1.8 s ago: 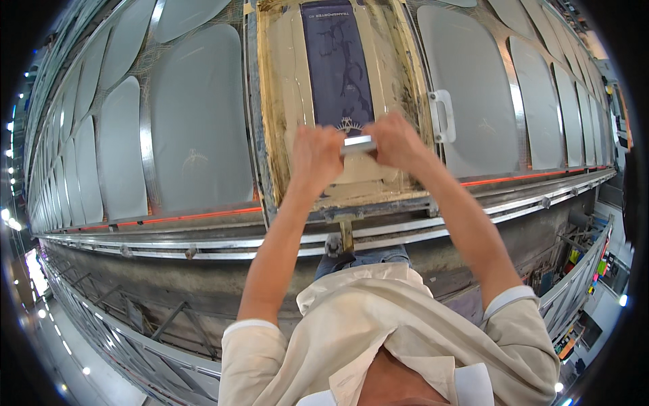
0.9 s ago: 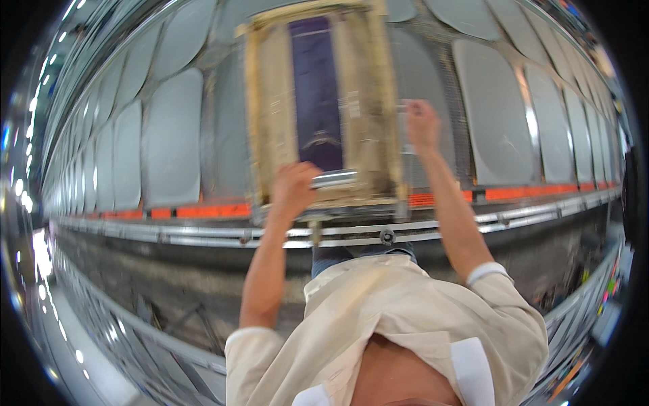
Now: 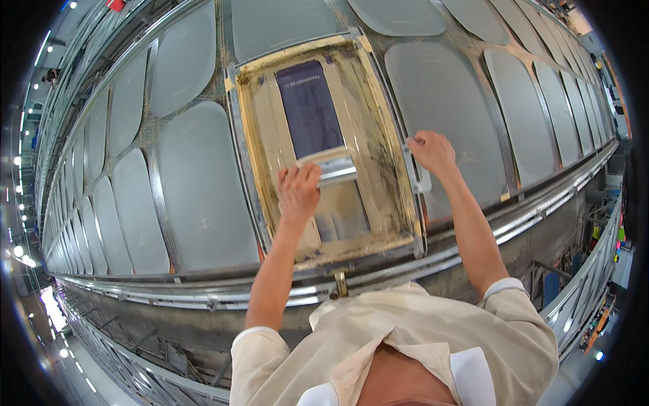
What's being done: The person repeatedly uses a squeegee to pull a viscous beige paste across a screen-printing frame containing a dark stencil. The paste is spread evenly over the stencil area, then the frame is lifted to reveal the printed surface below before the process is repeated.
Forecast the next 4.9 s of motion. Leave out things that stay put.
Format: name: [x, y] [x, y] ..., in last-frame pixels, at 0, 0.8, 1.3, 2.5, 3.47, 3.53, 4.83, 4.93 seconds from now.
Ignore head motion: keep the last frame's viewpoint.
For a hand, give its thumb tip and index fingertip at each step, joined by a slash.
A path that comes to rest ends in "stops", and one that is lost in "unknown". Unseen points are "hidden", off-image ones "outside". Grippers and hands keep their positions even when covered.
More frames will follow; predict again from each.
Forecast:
metal-handled squeegee: [329, 171] [302, 60] [348, 230] [307, 79] [346, 236] [339, 237] [189, 119] [189, 108]
screen-printing frame with dark stencil: [322, 147] [322, 147] [322, 147] [322, 147] [324, 148] [313, 150] [223, 182] [223, 182]
left hand: [310, 178]/[318, 169] [295, 74]/[292, 65] [331, 232]/[335, 227] [299, 91]/[296, 83] [328, 242]/[332, 233] [315, 244]/[319, 233] [185, 129]/[183, 123] [186, 117]/[183, 111]
right hand: [407, 136]/[414, 137] [315, 68]/[317, 59] [367, 227]/[360, 220] [324, 84]/[323, 78] [419, 124]/[424, 130] [406, 128]/[411, 134] [192, 128]/[198, 109] [195, 115]/[199, 101]

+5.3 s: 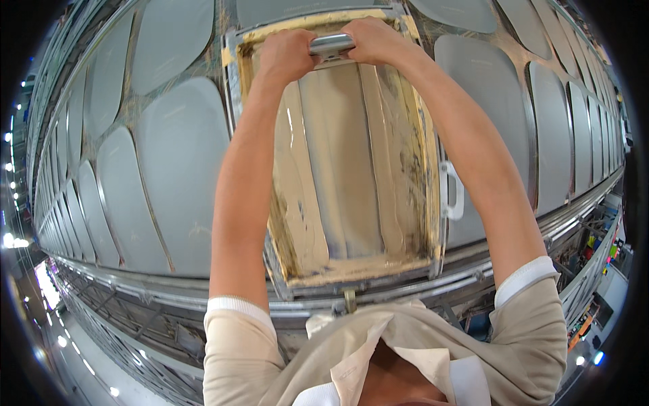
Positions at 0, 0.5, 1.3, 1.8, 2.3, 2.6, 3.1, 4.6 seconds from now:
metal-handled squeegee: [330, 45] [363, 251] [325, 29] [365, 244] [367, 258] [297, 262] [219, 283] [212, 258]
screen-printing frame with dark stencil: [340, 147] [340, 147] [340, 147] [340, 147] [347, 149] [277, 150] [212, 172] [219, 168]
left hand: [320, 63]/[315, 48] [344, 252]/[349, 248] [313, 42]/[311, 31] [343, 242]/[349, 238] [340, 263]/[350, 255] [275, 265]/[281, 257] [210, 283]/[210, 280] [199, 258]/[200, 256]
right hand: [351, 56]/[352, 47] [382, 248]/[380, 244] [344, 41]/[346, 32] [379, 241]/[379, 230] [456, 140]/[457, 145] [388, 151]/[393, 155] [276, 163]/[286, 166] [233, 261]/[221, 250]

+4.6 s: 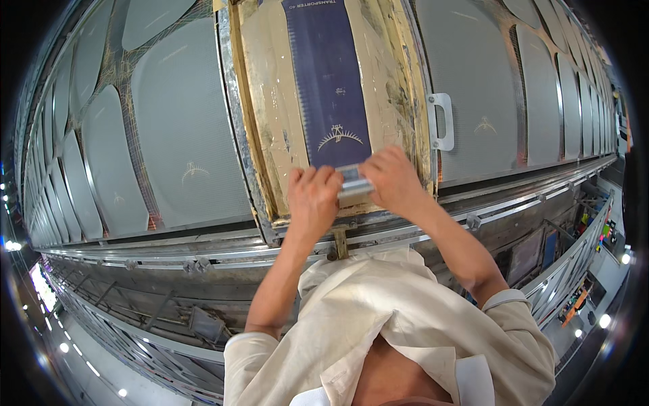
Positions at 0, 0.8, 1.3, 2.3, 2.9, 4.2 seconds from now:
metal-handled squeegee: [350, 182] outside [352, 179] [212, 228] [186, 128] [192, 143]
screen-printing frame with dark stencil: [330, 91] [330, 91] [330, 91] [203, 118] [214, 114] [214, 114]
left hand: [328, 185]/[336, 179] outside [330, 183]/[338, 173] [201, 236]/[202, 228] [173, 137]/[174, 124] [177, 151]/[176, 145]
right hand: [373, 184]/[364, 169] outside [369, 180]/[365, 168] [274, 97]/[287, 102] [256, 88]/[273, 85] [211, 145]/[203, 134]

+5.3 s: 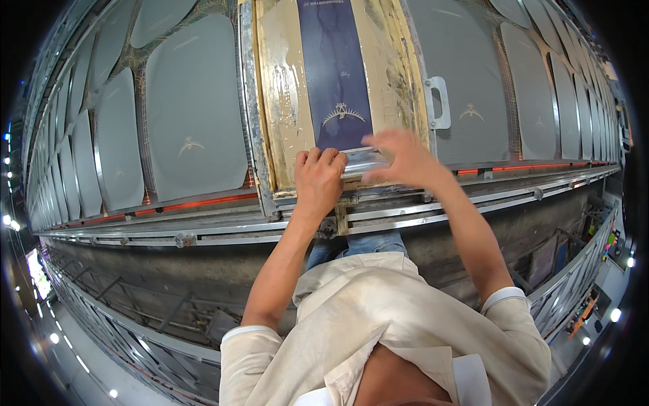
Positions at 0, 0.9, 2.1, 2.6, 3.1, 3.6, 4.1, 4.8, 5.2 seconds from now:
metal-handled squeegee: [355, 162] [204, 193] [193, 20] [203, 172] [189, 54] [194, 35] [202, 182] [169, 193] [129, 214]
screen-printing frame with dark stencil: [337, 81] [207, 102] [210, 105] [210, 105] [210, 105] [210, 105] [210, 105] [175, 114] [131, 136]
left hand: [332, 172]/[342, 158] [199, 206]/[199, 193] [186, 33]/[186, 23] [189, 176]/[192, 163] [179, 66]/[179, 56] [186, 48]/[185, 39] [195, 191]/[194, 179] [161, 204]/[159, 192] [125, 219]/[123, 210]
right hand: [376, 154]/[377, 130] [285, 83]/[291, 85] [203, 24]/[207, 16] [222, 173]/[211, 158] [201, 59]/[202, 50] [204, 41]/[206, 33] [212, 173]/[212, 155] [221, 94]/[230, 98] [148, 129]/[158, 127]

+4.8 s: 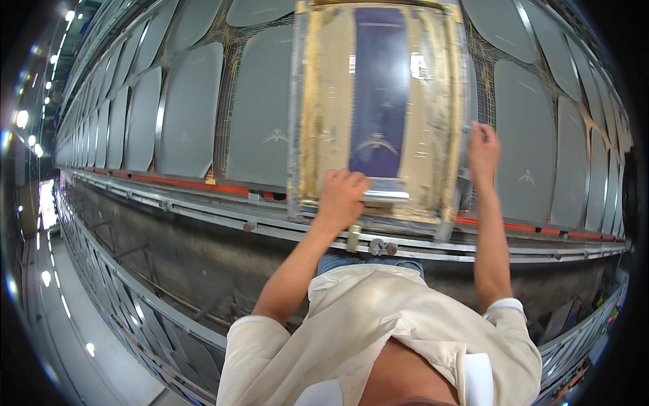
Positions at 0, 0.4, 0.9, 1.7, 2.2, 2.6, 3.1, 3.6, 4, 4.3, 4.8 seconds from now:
metal-handled squeegee: [379, 191] [274, 195] [281, 157] [275, 79] [249, 99] [254, 100] [301, 160] [252, 154] [229, 160] [246, 159] [266, 179]
screen-printing frame with dark stencil: [379, 107] [295, 101] [298, 100] [296, 109] stops
left hand: [355, 199]/[367, 186] [260, 199]/[267, 188] [262, 161]/[273, 149] [258, 82]/[263, 71] [250, 103]/[248, 92] [241, 105]/[251, 93] [293, 142]/[308, 147] [242, 151]/[250, 143] [238, 170]/[228, 178] [254, 170]/[247, 178] [248, 184]/[261, 169]
right hand: [473, 125]/[470, 129] [369, 109]/[373, 113] [390, 126]/[399, 123] [470, 260]/[480, 270] [466, 260]/[479, 266] [470, 260]/[479, 266] [476, 248]/[487, 256] unknown

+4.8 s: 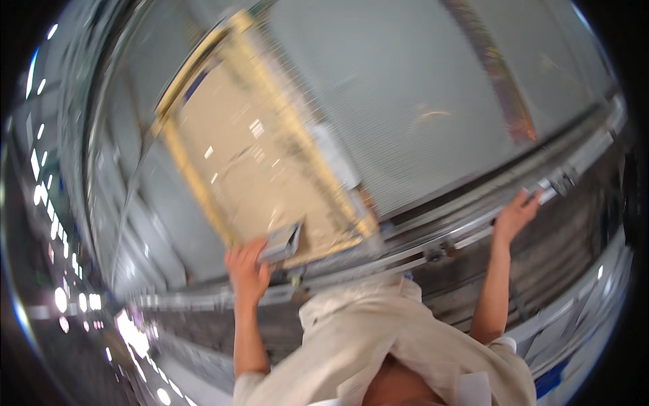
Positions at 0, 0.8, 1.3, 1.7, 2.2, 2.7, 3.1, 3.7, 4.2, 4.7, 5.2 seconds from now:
metal-handled squeegee: [276, 247] [266, 264] [274, 264] [286, 258] [244, 156] [196, 72] [226, 111] [291, 217] [202, 71] [232, 125] [296, 229]
left hand: [263, 262]/[264, 242] [256, 266]/[259, 254] [263, 266]/[264, 255] [276, 265]/[275, 254] [240, 172]/[236, 164] [198, 88]/[193, 79] [223, 129]/[217, 122] [278, 224]/[274, 216] [202, 88]/[196, 80] [228, 142]/[223, 135] [287, 238]/[283, 226]
right hand: [523, 190]/[539, 188] [528, 195]/[544, 193] [528, 201]/[544, 198] [529, 197]/[545, 192] [235, 146]/[234, 117] [210, 71]/[211, 60] [242, 111]/[237, 101] [304, 213]/[301, 206] [217, 71]/[217, 60] [248, 126]/[244, 116] [334, 112]/[348, 95]

